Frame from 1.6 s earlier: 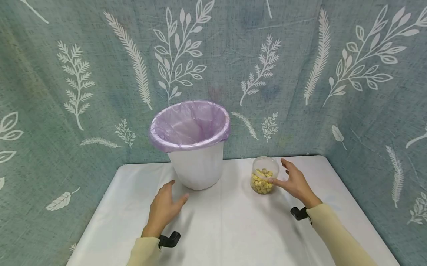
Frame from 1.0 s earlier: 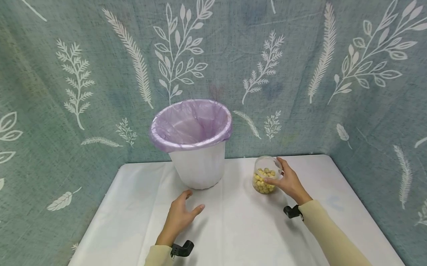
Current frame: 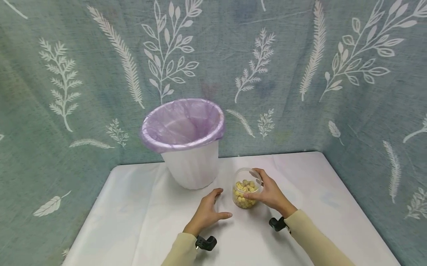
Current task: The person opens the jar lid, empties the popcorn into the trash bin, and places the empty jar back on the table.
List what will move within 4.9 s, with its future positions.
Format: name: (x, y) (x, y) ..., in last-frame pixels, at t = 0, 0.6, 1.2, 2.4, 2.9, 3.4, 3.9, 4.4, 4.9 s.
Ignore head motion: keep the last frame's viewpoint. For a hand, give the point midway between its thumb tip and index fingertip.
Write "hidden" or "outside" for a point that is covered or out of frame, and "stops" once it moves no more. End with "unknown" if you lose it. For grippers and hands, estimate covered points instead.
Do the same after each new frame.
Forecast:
clear plastic jar: (246, 190) (242, 197) (239, 192) (233, 177) stops
clear round jar lid: (248, 178) (243, 186) (243, 179) (237, 163) stops
yellow popcorn: (245, 194) (240, 201) (236, 197) (230, 183) stops
left hand: (219, 200) (229, 199) (228, 192) (224, 178) (223, 178) (224, 176) stops
right hand: (239, 181) (235, 189) (235, 181) (230, 165) (231, 165) (230, 161) stops

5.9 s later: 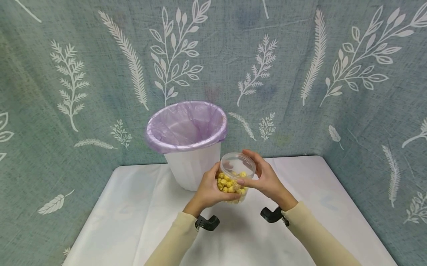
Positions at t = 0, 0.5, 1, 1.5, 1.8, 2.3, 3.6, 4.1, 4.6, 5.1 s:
clear plastic jar: (234, 180) (232, 178) (234, 178) (233, 178) (232, 176) (233, 180) (233, 182) (229, 181) (227, 181) (225, 181)
clear round jar lid: (238, 165) (236, 164) (238, 164) (237, 164) (236, 162) (237, 164) (239, 163) (258, 161) (260, 185) (260, 196)
left hand: (227, 178) (226, 178) (227, 178) (226, 178) (226, 175) (227, 179) (226, 181) (222, 180) (219, 180) (217, 180)
right hand: (232, 164) (232, 163) (232, 161) (232, 162) (230, 160) (231, 162) (239, 160) (253, 160) (250, 182) (253, 192)

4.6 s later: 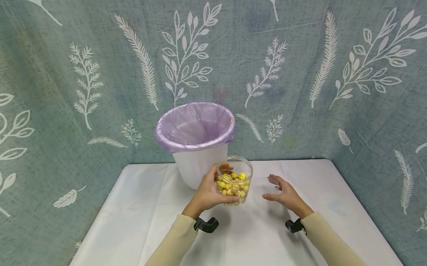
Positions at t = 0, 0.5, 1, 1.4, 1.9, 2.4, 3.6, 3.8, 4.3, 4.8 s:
clear plastic jar: (234, 181) (232, 181) (230, 179) (227, 178) (221, 176) (210, 175) (168, 110) (170, 107) (179, 106) (180, 107)
clear round jar lid: (267, 186) (267, 198) stops
yellow popcorn: (233, 187) (231, 186) (229, 184) (227, 183) (221, 182) (210, 181) (167, 117) (169, 113) (174, 110) (178, 112)
left hand: (226, 180) (225, 180) (222, 178) (220, 177) (214, 175) (202, 175) (161, 108) (163, 105) (168, 107) (170, 107)
right hand: (257, 183) (260, 193) (262, 197) (258, 174) (229, 127) (216, 124) stops

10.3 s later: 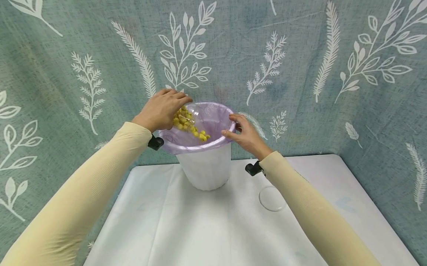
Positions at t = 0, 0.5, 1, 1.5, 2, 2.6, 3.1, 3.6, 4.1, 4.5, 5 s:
yellow popcorn: (185, 123) (183, 120) (184, 121) (184, 120) (184, 120) (185, 120) (185, 120) (185, 121) (195, 130) hidden hidden

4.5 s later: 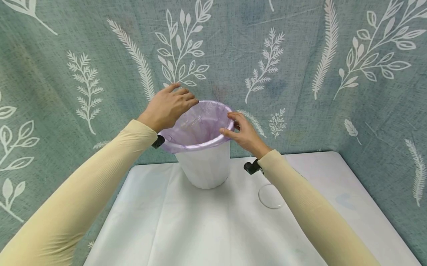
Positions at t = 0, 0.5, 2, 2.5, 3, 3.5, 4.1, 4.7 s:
clear plastic jar: (186, 115) (183, 112) (178, 103) (177, 105) (185, 116) (196, 143) (219, 182) (232, 197)
left hand: (178, 106) (173, 107) (170, 104) (171, 106) (179, 114) (189, 147) (211, 184) (224, 197)

